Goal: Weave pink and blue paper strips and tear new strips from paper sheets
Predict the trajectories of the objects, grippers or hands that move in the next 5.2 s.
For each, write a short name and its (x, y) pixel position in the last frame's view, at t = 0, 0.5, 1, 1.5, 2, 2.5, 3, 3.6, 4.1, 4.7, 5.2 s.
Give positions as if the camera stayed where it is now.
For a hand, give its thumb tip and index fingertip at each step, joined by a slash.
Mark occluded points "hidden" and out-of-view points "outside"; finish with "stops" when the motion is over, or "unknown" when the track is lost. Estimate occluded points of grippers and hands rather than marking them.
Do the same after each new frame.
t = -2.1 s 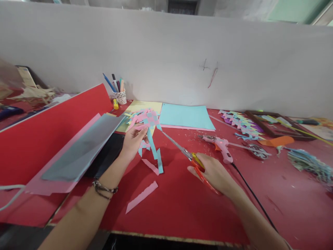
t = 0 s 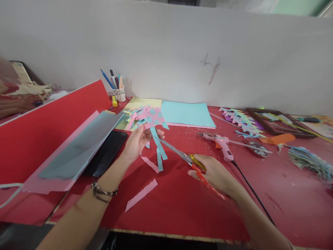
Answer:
larger woven pink and blue paper fish: (155, 118) (157, 119) (157, 120) (157, 121) (157, 123) (148, 118) (163, 129) (184, 140) (189, 161) (185, 168) (185, 168)
bunch of pink and blue paper offcuts: (155, 163) (155, 163) (155, 163) (155, 163) (155, 163) (155, 163) (155, 163) (155, 163) (155, 163) (162, 152) (159, 156)
left hand: (146, 124)/(158, 131) (148, 126)/(161, 132) (148, 126)/(161, 133) (150, 126)/(161, 135) (151, 125)/(160, 131) (143, 122)/(148, 131) (156, 129)/(155, 135) (169, 137)/(156, 151) (143, 195)/(151, 161) (146, 162)/(157, 158) (146, 164)/(146, 169)
right hand: (188, 171)/(198, 171) (188, 171)/(198, 170) (186, 171)/(198, 172) (186, 170)/(200, 172) (187, 169)/(200, 171) (189, 163)/(199, 168) (196, 163)/(197, 162) (190, 135)/(187, 135) (190, 150)/(189, 155) (186, 158)/(186, 163) (185, 158)/(185, 163)

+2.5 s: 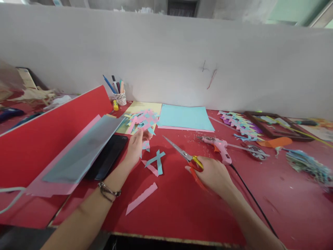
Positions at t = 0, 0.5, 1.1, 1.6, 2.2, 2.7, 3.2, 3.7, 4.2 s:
larger woven pink and blue paper fish: (148, 123) (163, 134) (182, 144) (188, 165) (184, 171) stops
bunch of pink and blue paper offcuts: (155, 163) (155, 163) (155, 163) (155, 163) (160, 157) (156, 161) (153, 157) (150, 144) hidden
left hand: (143, 127)/(148, 135) (156, 133)/(155, 139) (168, 142)/(155, 155) (143, 199)/(151, 165) (146, 166)/(156, 161) (146, 168)/(146, 173) (146, 166)/(143, 168) (146, 149)/(137, 154) unknown
right hand: (188, 167)/(198, 171) (194, 166)/(196, 166) (189, 140)/(186, 139) (189, 153)/(188, 159) (185, 161)/(184, 167) stops

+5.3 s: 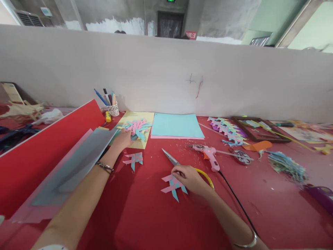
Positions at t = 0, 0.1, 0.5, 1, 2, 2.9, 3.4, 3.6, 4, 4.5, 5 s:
larger woven pink and blue paper fish: (175, 183) (175, 183) (174, 184) (175, 183) (167, 172) (154, 171) (156, 176) (157, 177) (160, 179) (158, 179) (163, 179)
smaller woven pink and blue paper fish: (136, 158) (136, 158) (136, 158) (136, 158) (136, 160) (147, 171) (151, 178) (154, 180) (157, 182) (154, 181) (159, 184)
left hand: (131, 141)/(131, 135) (132, 139)/(131, 133) (131, 135)/(130, 128) (139, 143)/(143, 139) (133, 164)/(134, 157) (147, 164)/(150, 160) (149, 169)/(152, 171) (152, 171)/(153, 172) (151, 175)/(154, 174) (149, 170)/(154, 172) (152, 192)/(157, 170)
right hand: (174, 174)/(173, 179) (174, 174)/(173, 179) (174, 174)/(173, 179) (174, 174)/(173, 179) (174, 170)/(169, 169) (154, 162)/(150, 165) (153, 167)/(148, 174) (154, 167)/(150, 176) (159, 168)/(153, 175) (157, 173)/(151, 172) (163, 169)/(160, 168)

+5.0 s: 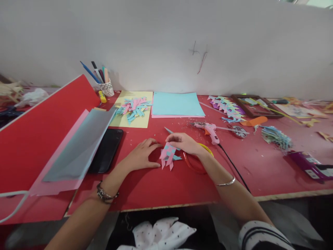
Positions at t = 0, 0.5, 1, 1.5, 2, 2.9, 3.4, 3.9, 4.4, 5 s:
larger woven pink and blue paper fish: (169, 153) (167, 156) (167, 155) (163, 149) (162, 150) (162, 149) (160, 145) (159, 141) (158, 146) (155, 142)
smaller woven pink and blue paper fish: (165, 158) (165, 159) (165, 158) (161, 151) (160, 151) (161, 150) (160, 145) (158, 142) (156, 146) (154, 142)
left hand: (159, 165)/(162, 146) (164, 161)/(161, 148) (163, 159)/(161, 149) (164, 155)/(163, 156) (160, 153)/(162, 153) (160, 147)/(156, 154) (157, 142)/(154, 150) (156, 141)/(154, 148) (156, 141)/(152, 146) (151, 137)/(150, 142)
right hand: (168, 145)/(165, 144) (163, 152)/(159, 151) (168, 153)/(162, 149) (165, 142)/(165, 142) (163, 143)/(165, 146) (163, 143)/(164, 141) (163, 142)/(165, 148) (160, 147)/(161, 151) (160, 150)/(162, 156) (163, 144)/(165, 149)

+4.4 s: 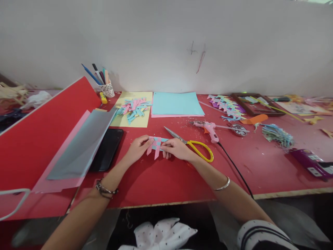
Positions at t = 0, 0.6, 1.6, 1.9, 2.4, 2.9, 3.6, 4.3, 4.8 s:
larger woven pink and blue paper fish: (157, 144) (154, 140) (153, 138) (154, 137) (162, 128) (161, 128) (154, 128) (167, 126) (168, 125)
smaller woven pink and blue paper fish: (156, 144) (153, 141) (152, 139) (153, 138) (150, 134) (146, 131) (141, 130) (144, 135) (142, 133)
left hand: (154, 140)/(152, 145) (150, 136)/(149, 141) (155, 143)/(151, 147) (153, 142)/(151, 147) (155, 143)/(151, 147) (152, 138)/(148, 147) (150, 138)/(143, 145) (155, 143)/(153, 145) (152, 141)/(152, 143)
right hand: (159, 148)/(161, 154) (162, 143)/(164, 148) (158, 143)/(161, 147) (158, 145)/(163, 147) (163, 137)/(160, 143) (162, 139)/(159, 144) (162, 140)/(162, 140) (166, 136)/(167, 139) (167, 136)/(169, 138)

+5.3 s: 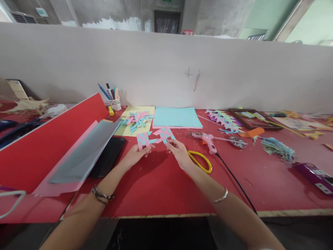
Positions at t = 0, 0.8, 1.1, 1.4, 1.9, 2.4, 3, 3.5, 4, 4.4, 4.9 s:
larger woven pink and blue paper fish: (165, 133) (168, 133) (164, 135) (171, 134) (171, 138) (171, 139) (170, 141) (172, 138) (159, 164) (159, 165) (168, 145)
smaller woven pink and blue paper fish: (144, 140) (144, 137) (145, 138) (141, 138) (147, 143) (148, 144) (148, 144) (147, 142) (147, 140) (149, 141) (154, 143)
left hand: (151, 147)/(153, 150) (147, 142)/(153, 148) (148, 142)/(148, 147) (149, 143)/(146, 148) (155, 150)/(152, 154) (156, 151)/(153, 155) (156, 151)/(154, 154) (154, 148)/(151, 153) (148, 146)/(146, 150) (150, 146)/(149, 147) (152, 147)/(154, 150)
right hand: (164, 143)/(167, 146) (166, 143)/(171, 145) (166, 144)/(168, 140) (167, 143)/(171, 144) (163, 146)/(167, 147) (163, 146)/(165, 147) (161, 148)/(164, 149) (165, 145)/(167, 147) (159, 157)/(160, 152) (156, 169)/(152, 157) (169, 147)/(168, 137)

